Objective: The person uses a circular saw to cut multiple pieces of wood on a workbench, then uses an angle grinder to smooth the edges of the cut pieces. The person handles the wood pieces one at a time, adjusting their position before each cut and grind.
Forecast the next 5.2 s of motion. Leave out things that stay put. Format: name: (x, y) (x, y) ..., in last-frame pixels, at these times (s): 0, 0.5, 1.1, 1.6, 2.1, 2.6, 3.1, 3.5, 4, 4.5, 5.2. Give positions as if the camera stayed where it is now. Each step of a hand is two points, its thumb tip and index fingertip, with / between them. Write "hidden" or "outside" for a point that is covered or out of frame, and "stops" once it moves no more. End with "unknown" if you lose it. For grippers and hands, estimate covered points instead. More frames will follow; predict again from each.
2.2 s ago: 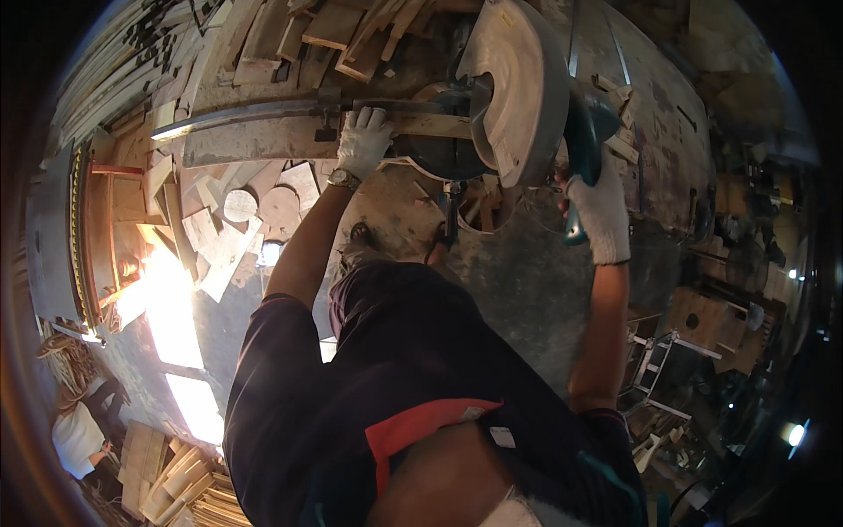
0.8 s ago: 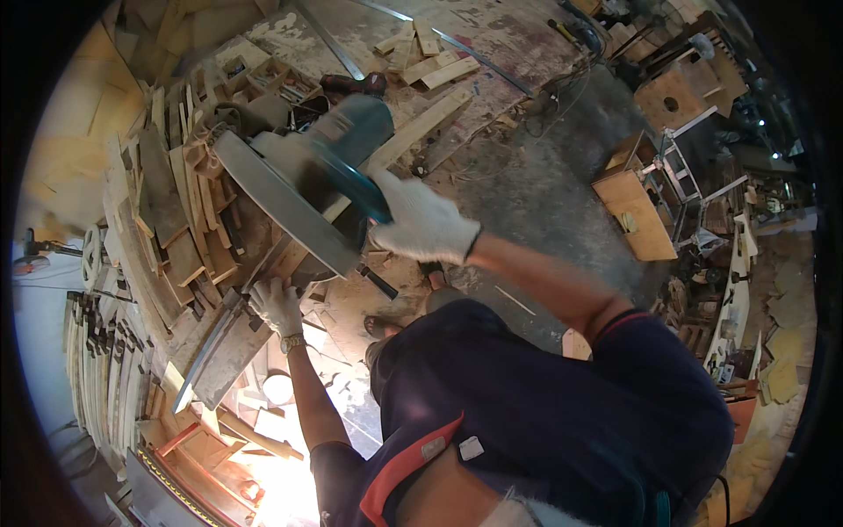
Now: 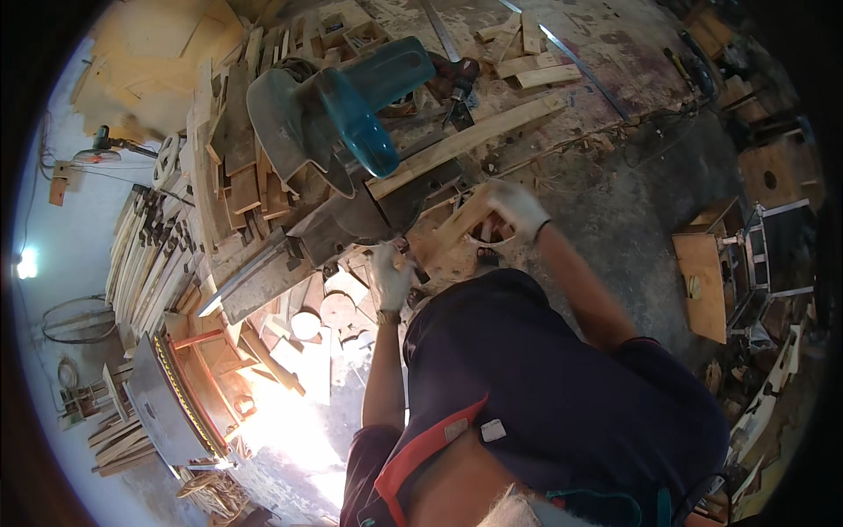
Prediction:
miter saw head with teal handle: (336, 112) (336, 112) (364, 100) (379, 111) (416, 156) (427, 168) (396, 158) (340, 107) stops
wooden plank: (468, 140) (444, 153) (394, 182) (398, 178) (372, 198) (371, 202) (370, 198) (423, 161) (423, 161) (431, 159) (520, 211)
short wooden slat: hidden hidden hidden hidden hidden hidden hidden (367, 227) (454, 220) (524, 46) hidden
left hand: (408, 255)/(397, 243) (381, 203)/(371, 183) (346, 233)/(334, 225) (355, 223)/(345, 214) (361, 228)/(350, 219) (360, 232)/(350, 224) (355, 226)/(345, 221) (359, 249)/(347, 239) (420, 274)/(409, 259) (381, 301)/(367, 293) (450, 280)/(437, 259)
right hand: (486, 195)/(487, 206) (535, 100)/(526, 97) (330, 100)/(352, 64) (381, 120)/(375, 83) (460, 231)/(459, 190) (463, 248)/(470, 208) (442, 227)/(444, 188) (363, 109)/(368, 91) (491, 185)/(487, 191) (485, 127)/(480, 134) (482, 220)/(480, 215)

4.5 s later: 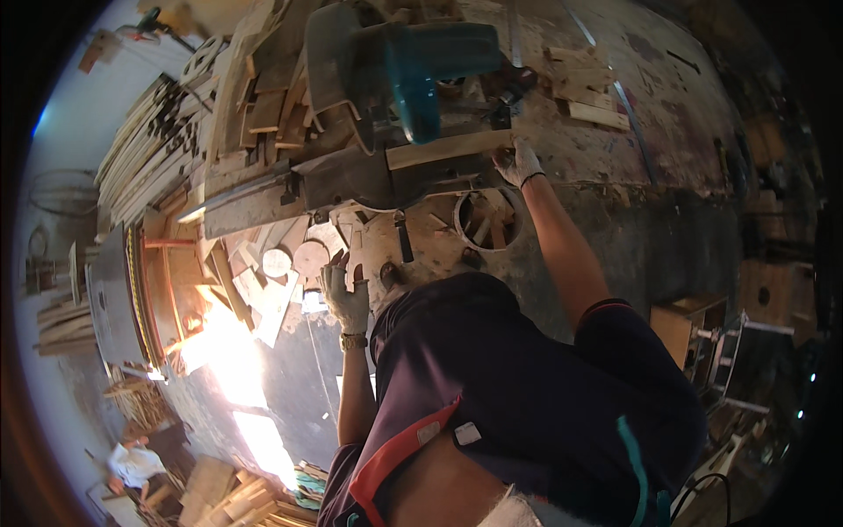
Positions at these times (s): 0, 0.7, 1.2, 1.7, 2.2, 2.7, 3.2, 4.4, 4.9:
miter saw head with teal handle: (389, 69) (389, 69) (389, 69) (389, 69) (376, 74) (417, 122) (440, 142) (393, 77) (401, 56)
wooden plank: (449, 148) (518, 227) (425, 192) (389, 165) (383, 162) (384, 168) (373, 176) (369, 199) (377, 390)
small wooden offcut: hidden hidden hidden hidden hidden hidden hidden (378, 161) (411, 156)
left hand: (356, 268)/(345, 256) (429, 270)/(423, 245) (386, 227)/(375, 201) (376, 184)/(366, 170) (370, 181)/(363, 167) (373, 185)/(365, 174) (371, 195)/(365, 180) (364, 220)/(355, 201) (390, 385)/(388, 393)
right hand: (513, 136)/(505, 142) (479, 223)/(479, 217) (496, 200)/(511, 184) (505, 54)/(516, 35) (432, 75)/(439, 25) (463, 219)/(471, 183) (462, 243)/(476, 215) (444, 49)/(437, 50) (428, 165)/(429, 141)

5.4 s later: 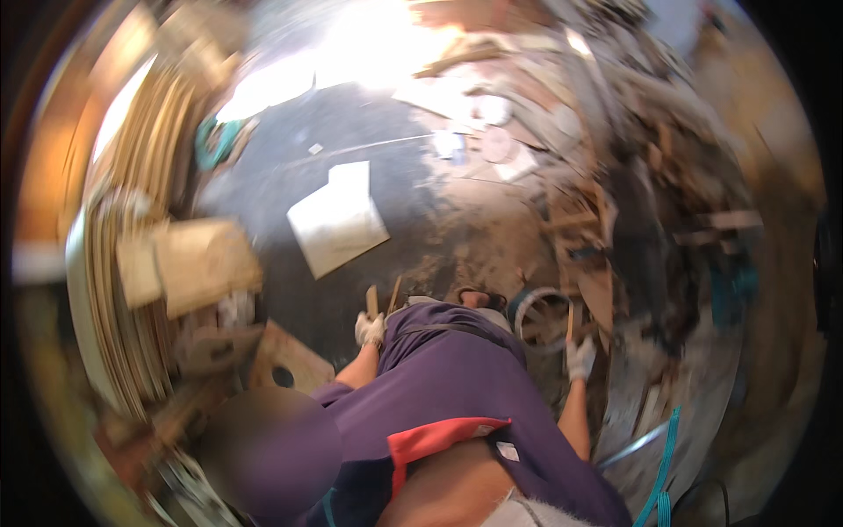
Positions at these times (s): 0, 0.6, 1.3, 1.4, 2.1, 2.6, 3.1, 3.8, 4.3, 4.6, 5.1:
wooden plank: (373, 306) (333, 339) (357, 317) (367, 292) (409, 260) (439, 208) (425, 223) (431, 188) (486, 272) (527, 340) (574, 428)
small wooden offcut: (572, 324) (293, 186) hidden hidden hidden hidden hidden hidden hidden hidden hidden
left hand: (385, 316)/(373, 318) (344, 346)/(335, 350) (368, 324)/(355, 324) (374, 303)/(361, 301) (414, 269)/(399, 265) (443, 222)/(431, 214) (428, 235)/(415, 229) (431, 199)/(421, 196) (428, 208)/(423, 195) (495, 262)/(490, 245) (583, 430)/(580, 422)
right hand: (573, 339)/(585, 340) (327, 246)/(338, 249) (501, 271)/(494, 277) (524, 265)/(516, 266) (576, 249)/(568, 256) (564, 277)/(566, 287) (560, 283)/(557, 289) (545, 267)/(534, 270) (393, 363)/(385, 360) (388, 354)/(379, 349) (434, 439)/(432, 434)

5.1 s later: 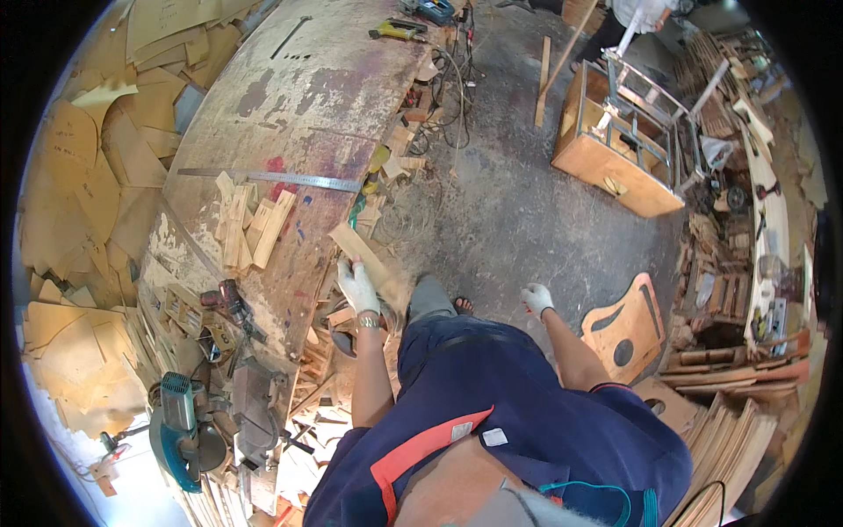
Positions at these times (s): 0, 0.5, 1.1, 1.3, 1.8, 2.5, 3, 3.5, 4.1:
wooden plank: (366, 261) (355, 143) (344, 116) (346, 118) (353, 130) (340, 132) (343, 111) stops
angle grinder with green disc: hidden hidden outside outside outside outside (405, 35) (351, 30) (350, 32)
left hand: (355, 256)/(357, 263) (338, 150)/(338, 150) (356, 134)/(348, 138) (348, 138)/(329, 145) (350, 153)/(333, 148) (357, 145)/(340, 150) (413, 67)/(399, 70) (396, 43)/(382, 48) (394, 44)/(370, 54)
right hand: (523, 291)/(522, 294) (527, 247)/(525, 252) (491, 112)/(492, 115) (473, 48)/(475, 50) outside (431, 0)/(438, 0) (406, 45)/(414, 46) (355, 12)/(347, 41) (354, 12)/(345, 42)

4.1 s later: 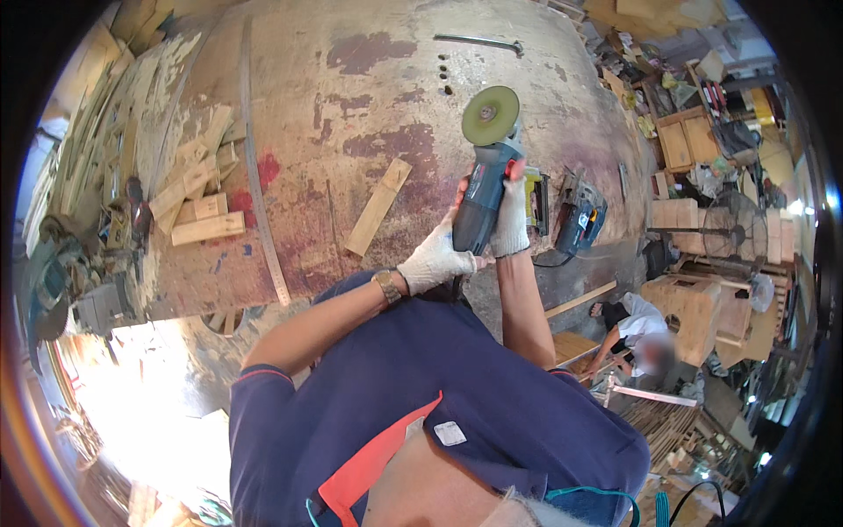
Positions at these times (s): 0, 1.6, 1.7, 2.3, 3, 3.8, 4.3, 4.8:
wooden plank: (378, 207) (403, 211) (402, 211) (401, 207) (399, 206) (326, 224) (279, 261) (279, 261)
angle grinder with green disc: (486, 182) (443, 202) (442, 202) (438, 200) (437, 199) (476, 206) (472, 208) (480, 213)
left hand: (484, 262)/(467, 214) (413, 248)/(399, 239) (413, 248)/(399, 239) (409, 245)/(398, 232) (409, 246)/(397, 233) (319, 269)/(304, 246) (227, 248)/(212, 228) (214, 249)/(202, 225)
right hand: (526, 171)/(472, 171) (435, 218)/(444, 210) (435, 218)/(444, 210) (428, 217)/(440, 208) (428, 218)/(438, 209) (463, 219)/(468, 210) (465, 222)/(468, 213) (469, 230)/(476, 221)

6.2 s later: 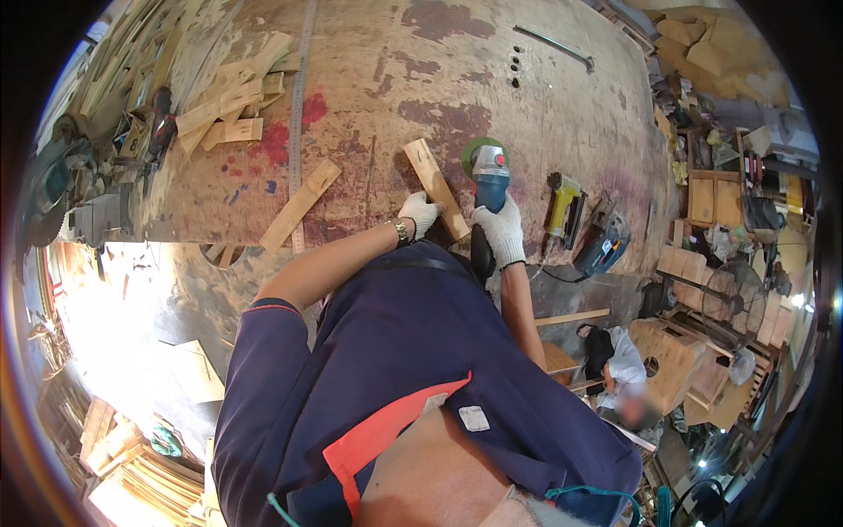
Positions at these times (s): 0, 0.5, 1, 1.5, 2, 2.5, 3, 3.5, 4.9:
short wooden slat: (219, 107) (219, 107) (219, 107) (219, 107) (219, 107) (219, 107) (219, 107) (219, 107) (435, 175)
short wooden slat: (436, 188) (427, 167) (420, 159) (418, 164) (420, 167) (418, 167) (419, 160) (307, 179) (274, 200)
angle grinder with green disc: (490, 190) (462, 170) (445, 164) (443, 167) (443, 168) (441, 168) (444, 161) (512, 179) (499, 187)
left hand: (442, 205)/(437, 204) (446, 196)/(446, 191) (444, 198)/(444, 194) (447, 201)/(447, 194) (446, 200)/(448, 194) (447, 198)/(447, 195) (445, 201)/(443, 194) (284, 203)/(283, 194) (438, 198)/(425, 195)
right hand: (477, 209)/(485, 196) (452, 190)/(463, 177) (436, 186)/(448, 171) (432, 189)/(447, 173) (432, 190)/(447, 173) (430, 190)/(446, 174) (435, 185)/(453, 168) (496, 191)/(503, 183) (484, 202)/(492, 192)

